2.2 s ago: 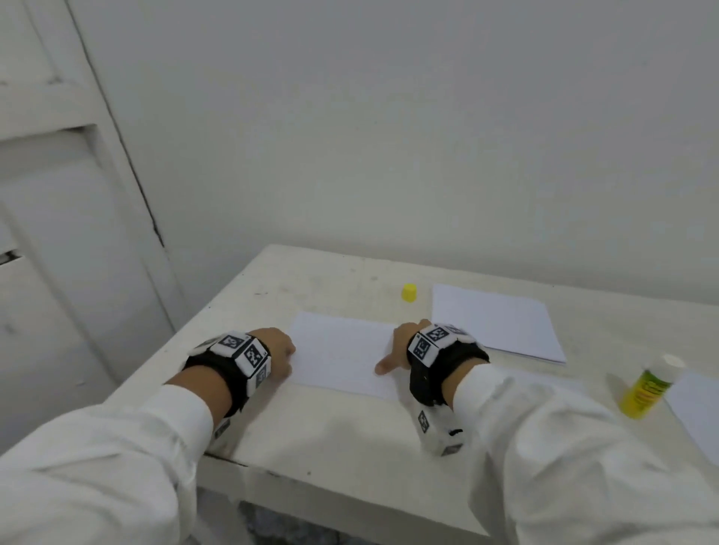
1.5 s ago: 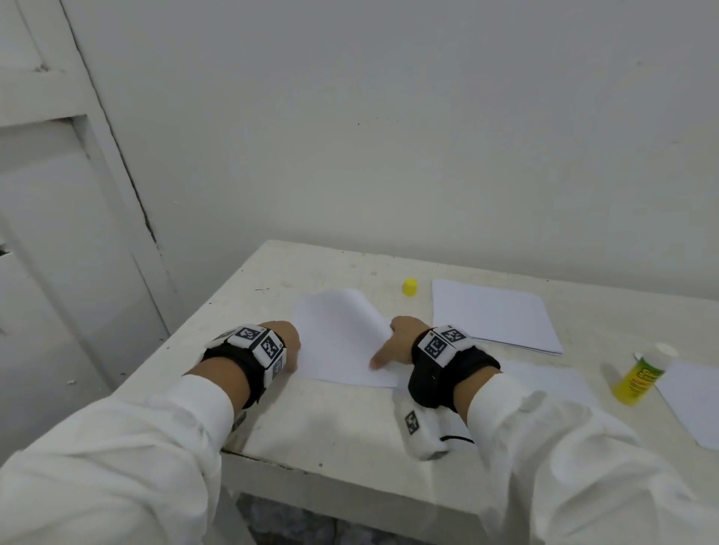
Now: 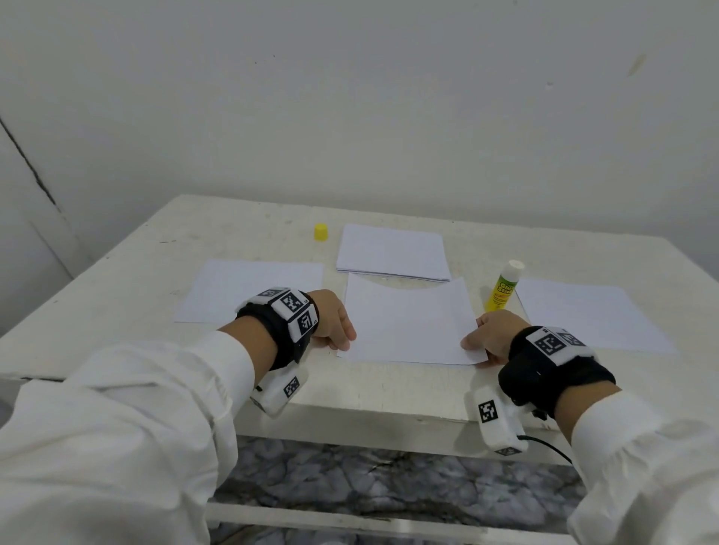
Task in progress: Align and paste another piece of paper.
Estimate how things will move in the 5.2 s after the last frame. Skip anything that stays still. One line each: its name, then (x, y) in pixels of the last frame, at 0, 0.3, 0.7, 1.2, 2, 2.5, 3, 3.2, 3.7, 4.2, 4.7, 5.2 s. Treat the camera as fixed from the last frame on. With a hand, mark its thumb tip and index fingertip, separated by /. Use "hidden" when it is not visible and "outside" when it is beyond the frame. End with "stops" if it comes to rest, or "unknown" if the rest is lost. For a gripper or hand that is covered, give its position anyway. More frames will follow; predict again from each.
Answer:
white paper sheet: (409, 321) (408, 321) (416, 321) (425, 321) (444, 324) (451, 323) (434, 317) (421, 286) stops
left hand: (345, 345)/(349, 339) (346, 347)/(350, 341) (346, 348)/(349, 342) (346, 349)/(351, 342) (345, 349)/(350, 341) (345, 349)/(350, 342) (347, 347)/(350, 305) (346, 350)/(346, 299) (348, 349)/(346, 287) (443, 372)/(441, 302) (351, 360)/(358, 289) (351, 361)/(358, 287)
right hand: (462, 349)/(468, 342) (463, 350)/(468, 342) (471, 346)/(480, 346) (471, 345)/(481, 343) (472, 343)/(482, 340) (472, 346)/(480, 345) (453, 345)/(460, 323) (383, 353)/(397, 322) (437, 357)/(439, 298) (442, 365)/(440, 302) (446, 362)/(442, 302) (359, 353)/(343, 314)

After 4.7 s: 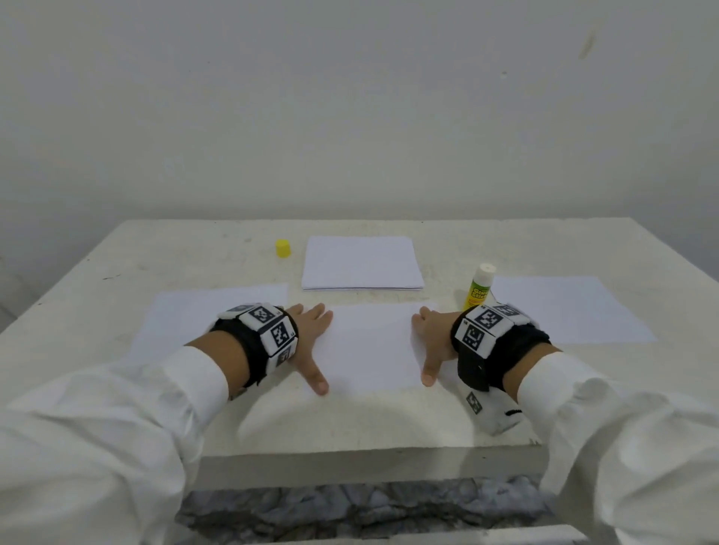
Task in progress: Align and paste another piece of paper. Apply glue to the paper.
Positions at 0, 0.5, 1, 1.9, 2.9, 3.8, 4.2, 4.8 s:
white paper sheet: (371, 345) (371, 345) (371, 345) (360, 300) (369, 263) stops
left hand: (324, 389)/(327, 307) (323, 391)/(326, 306) (326, 393)/(315, 320) (300, 307)/(315, 292) (353, 291)/(347, 271) unknown
right hand: (424, 380)/(416, 312) (330, 383)/(310, 339) (445, 377)/(422, 308) (408, 332)/(423, 317) (398, 301)/(415, 301) unknown

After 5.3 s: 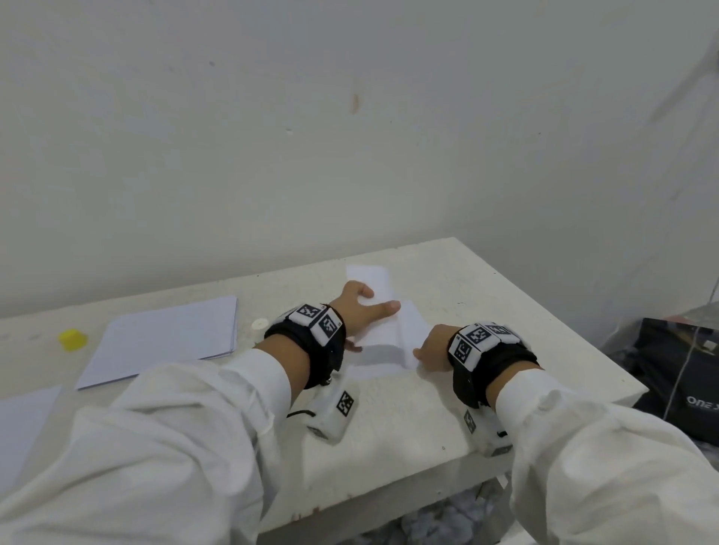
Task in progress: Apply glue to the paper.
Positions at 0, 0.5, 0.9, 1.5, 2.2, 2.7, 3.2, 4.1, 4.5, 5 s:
white paper sheet: (382, 320) (338, 275) (115, 302) (0, 488) outside stops
yellow glue stick: (259, 327) (259, 327) (259, 327) (263, 326) (69, 386) (201, 356) (75, 397) (120, 448) (210, 383) (215, 352)
left hand: (397, 302)/(374, 294) (312, 274)/(329, 233) (105, 345)/(97, 310) (76, 471)/(102, 409) (76, 493)/(85, 458) (73, 491)/(98, 424) (61, 512)/(94, 405) (53, 516)/(91, 405) (56, 518)/(93, 405) (166, 455)/(182, 376)
right hand: (407, 350)/(428, 354) (414, 362)/(413, 361) (272, 388)/(303, 338) (252, 337)/(261, 342) (50, 386)/(77, 374) (188, 357)/(207, 347) (57, 391)/(92, 392) (100, 453)/(132, 446) (194, 383)/(221, 385) (201, 353)/(222, 351)

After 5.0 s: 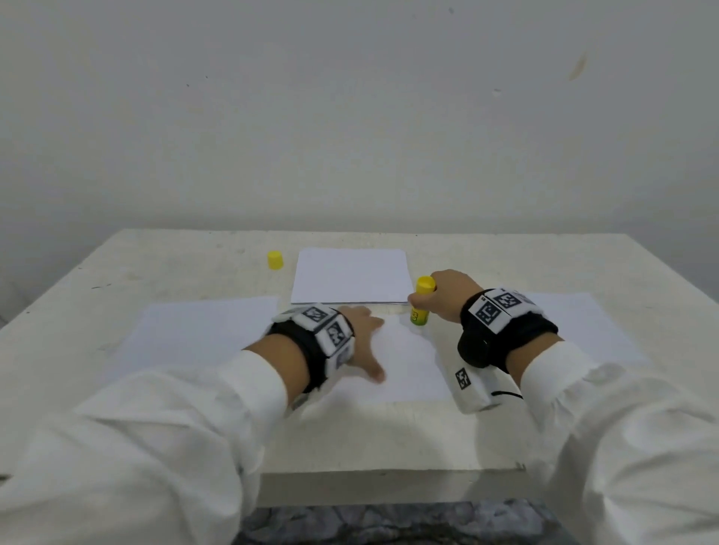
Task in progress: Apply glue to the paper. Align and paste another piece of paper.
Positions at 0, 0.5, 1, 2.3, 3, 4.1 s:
white paper sheet: (194, 334) (194, 334) (194, 334) (194, 334) (181, 330) (371, 318)
yellow glue stick: (422, 300) (437, 333) (475, 297) (467, 309) stops
left hand: (381, 378)/(379, 313) (401, 381)/(393, 326) (403, 382)/(398, 325) (152, 362)/(150, 335) (152, 362)/(152, 336) (310, 348)/(314, 340)
right hand: (410, 297)/(431, 301) (422, 331)/(444, 334) (472, 310)/(462, 297) (229, 344)/(268, 326) (221, 356)/(251, 326) (441, 344)/(436, 337)

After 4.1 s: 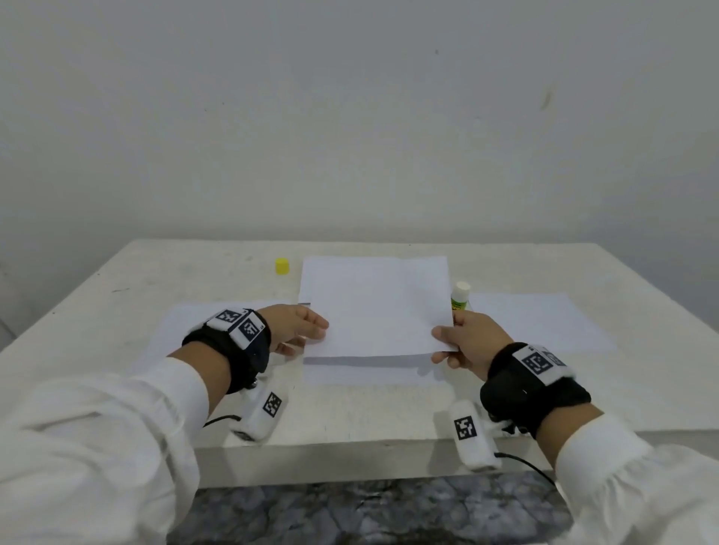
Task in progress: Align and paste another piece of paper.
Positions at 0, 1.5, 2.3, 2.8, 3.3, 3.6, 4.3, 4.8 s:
white paper sheet: (376, 307) (364, 342) (370, 342) (368, 344) (350, 329) stops
left hand: (320, 339)/(324, 332) (312, 373)/(315, 362) (312, 374)/(315, 363) (313, 373)/(315, 334) (313, 381)/(317, 319) (323, 379)/(320, 319) (314, 382)/(319, 309) (311, 383)/(319, 313)
right hand: (435, 333)/(431, 328) (426, 363)/(434, 361) (435, 374)/(441, 364) (424, 371)/(432, 345) (328, 384)/(341, 320) (395, 379)/(405, 325) (394, 380)/(404, 326) (312, 377)/(302, 342)

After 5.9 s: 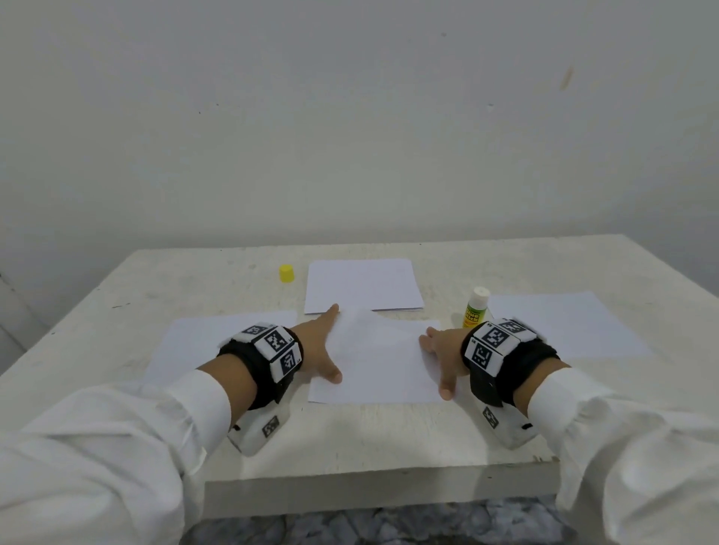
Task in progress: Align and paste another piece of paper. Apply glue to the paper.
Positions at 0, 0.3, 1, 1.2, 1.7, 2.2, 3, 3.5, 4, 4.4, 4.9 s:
white paper sheet: (377, 357) (377, 360) (376, 357) (377, 358) (358, 298) (360, 284) stops
white paper sheet: (565, 324) (565, 324) (565, 324) (565, 324) (565, 324) (565, 324) (565, 324) (565, 324) (565, 324) (571, 321) (586, 309)
left hand: (338, 378)/(328, 303) (336, 387)/(332, 306) (333, 373)/(329, 290) (323, 352)/(330, 317) (306, 290)/(311, 257) (336, 317)/(316, 270) (392, 348)/(367, 343) (569, 367)/(538, 349) (551, 332)/(518, 315) (549, 338)/(515, 321) (574, 303)/(549, 274)
right hand: (444, 394)/(425, 332) (444, 392)/(424, 336) (443, 392)/(424, 335) (443, 394)/(424, 337) (402, 308)/(403, 306) (386, 324)/(399, 313) (408, 358)/(428, 358) (589, 364)/(594, 344) (619, 346)/(607, 341) (623, 344)/(613, 342) (584, 349)/(593, 346)

